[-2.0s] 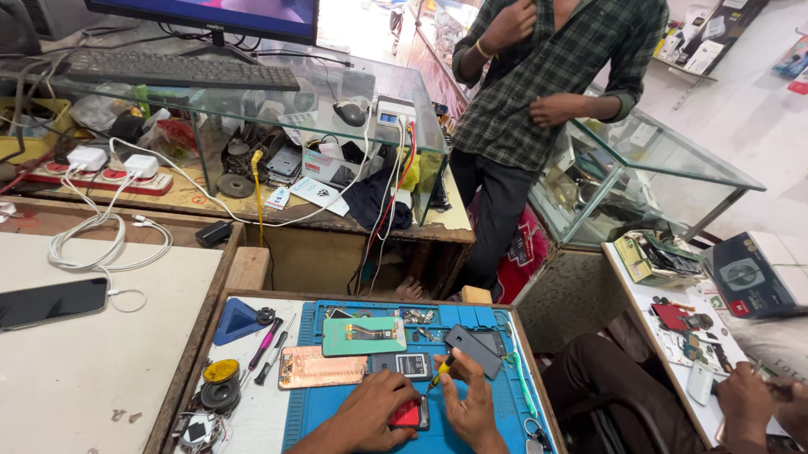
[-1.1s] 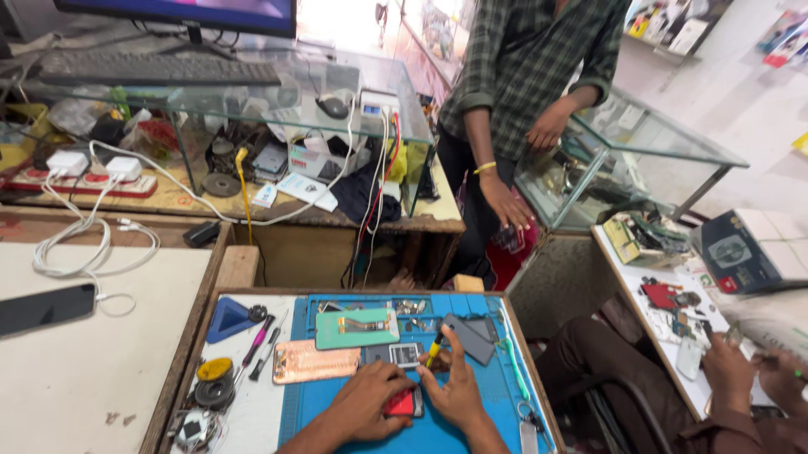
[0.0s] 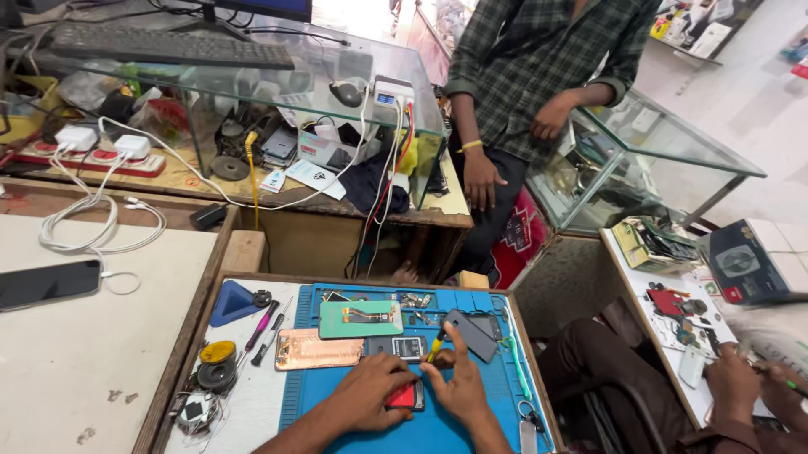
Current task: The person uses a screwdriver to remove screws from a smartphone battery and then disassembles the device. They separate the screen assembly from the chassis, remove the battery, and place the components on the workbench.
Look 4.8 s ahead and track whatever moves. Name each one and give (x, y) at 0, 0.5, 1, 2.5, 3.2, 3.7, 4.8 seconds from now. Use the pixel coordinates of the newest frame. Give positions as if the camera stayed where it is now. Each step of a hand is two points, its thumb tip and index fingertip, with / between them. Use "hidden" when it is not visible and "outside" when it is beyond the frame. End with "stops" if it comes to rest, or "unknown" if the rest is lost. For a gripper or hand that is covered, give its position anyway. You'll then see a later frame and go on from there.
left hand: (408, 422)/(415, 379) (403, 419)/(411, 378) (401, 422)/(410, 379) (395, 401)/(400, 344) (413, 383)/(414, 332) (397, 383)/(401, 356) (402, 381)/(403, 359)
right hand: (423, 366)/(450, 323) (424, 363)/(449, 327) (433, 358)/(453, 336) (419, 357)/(441, 328) (422, 364)/(446, 340) (421, 355)/(441, 332) (418, 358)/(437, 337)

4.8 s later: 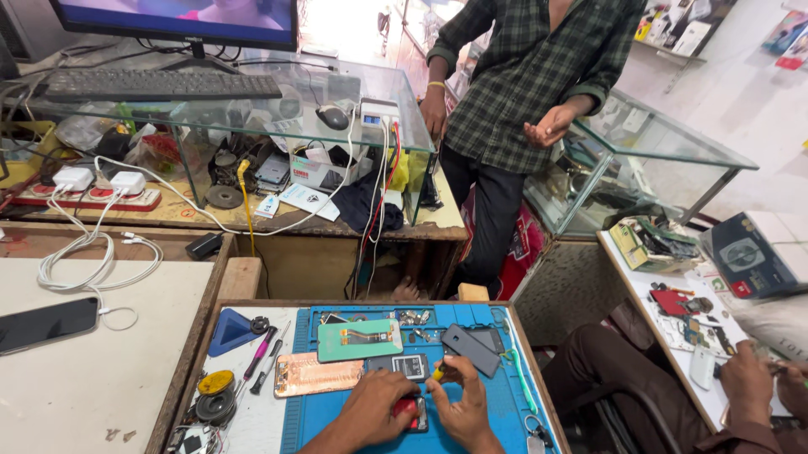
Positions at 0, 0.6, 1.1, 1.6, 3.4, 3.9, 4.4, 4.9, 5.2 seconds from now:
yellow and black screwdriver: (438, 373) (438, 381) (430, 377) (423, 363) (427, 363) (425, 363) (423, 365) (419, 372) (414, 368)
left hand: (416, 411)/(415, 387) (422, 444)/(422, 366) (409, 442)/(413, 363) (407, 436)/(410, 357) unknown
right hand: (431, 384)/(448, 361) (436, 386)/(454, 362) (426, 381)/(444, 357) (413, 381)/(436, 339) (413, 386)/(440, 339) (410, 386)/(438, 339) (425, 374)/(434, 344) (422, 375)/(431, 356) (419, 372)/(430, 351)

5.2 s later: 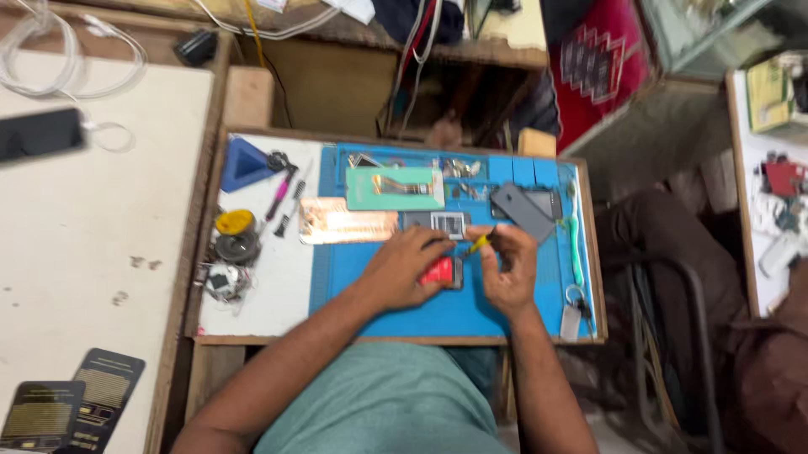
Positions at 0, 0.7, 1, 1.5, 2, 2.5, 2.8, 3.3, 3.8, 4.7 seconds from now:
yellow and black screwdriver: (478, 243) (487, 230) (492, 230) (486, 230) (485, 230) (485, 231) (484, 239) (499, 233) (498, 242) (482, 249)
right hand: (483, 247)/(502, 229) (467, 231)/(506, 206) (474, 235)/(510, 213) (476, 237)/(506, 211) (476, 242)/(502, 208) (481, 237)/(505, 207) (484, 242)/(504, 217) (484, 240)/(525, 209) (482, 251)/(518, 222) (470, 265)/(496, 237)

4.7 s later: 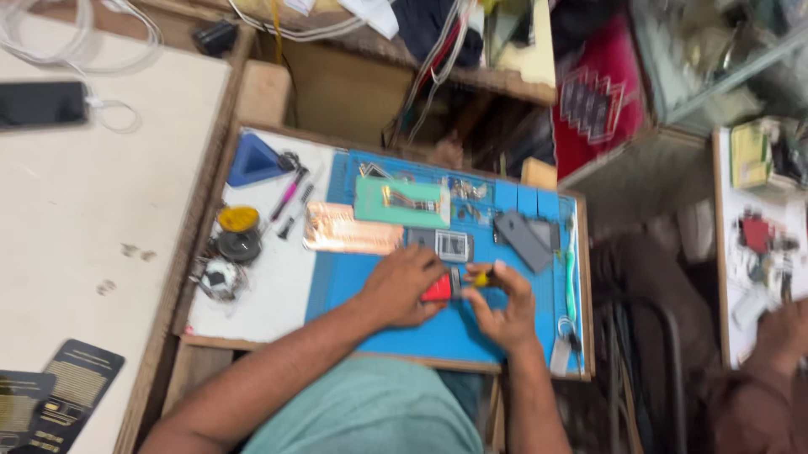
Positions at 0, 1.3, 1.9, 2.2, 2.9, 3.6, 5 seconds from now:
yellow and black screwdriver: (481, 279) (496, 290) (498, 293) (500, 290) (490, 288) (500, 283) (492, 288)
right hand: (466, 293)/(497, 268) (489, 300)/(517, 283) (489, 297)/(516, 285) (489, 300)/(527, 281) (479, 301)/(507, 283) (487, 295)/(523, 280) (491, 292)/(520, 278)

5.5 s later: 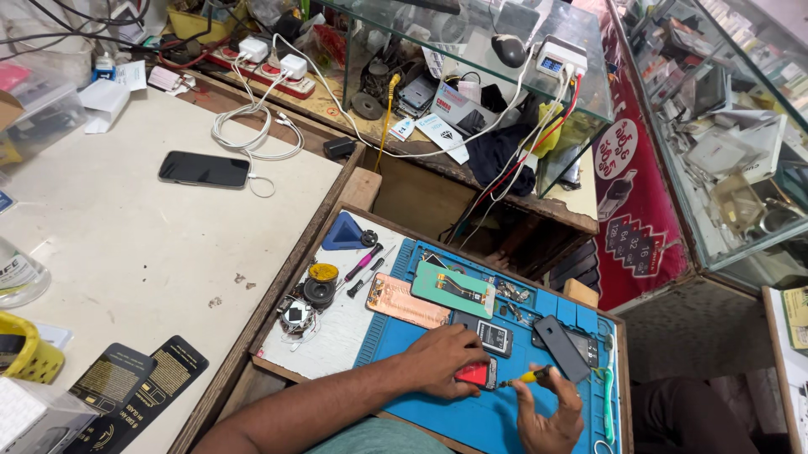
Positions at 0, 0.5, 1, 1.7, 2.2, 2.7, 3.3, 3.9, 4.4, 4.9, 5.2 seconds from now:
right hand: (518, 384)/(555, 375) (515, 380)/(542, 366) (519, 375)/(552, 358) stops

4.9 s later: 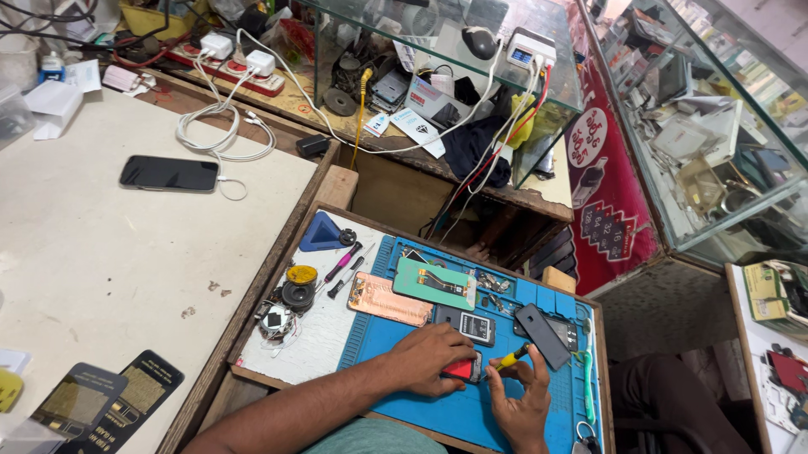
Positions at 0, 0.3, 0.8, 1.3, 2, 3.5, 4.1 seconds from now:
left hand: (459, 393)/(472, 354) (459, 392)/(473, 356) (461, 392)/(475, 357) (461, 393)/(475, 357) (461, 394)/(475, 357) (439, 387)/(453, 348) (441, 386)/(450, 349)
right hand: (490, 370)/(531, 345) (489, 371)/(530, 346) (489, 370)/(530, 345) (488, 370)/(529, 345) (489, 370)/(530, 345) (496, 374)/(529, 363) (498, 381)/(523, 367)

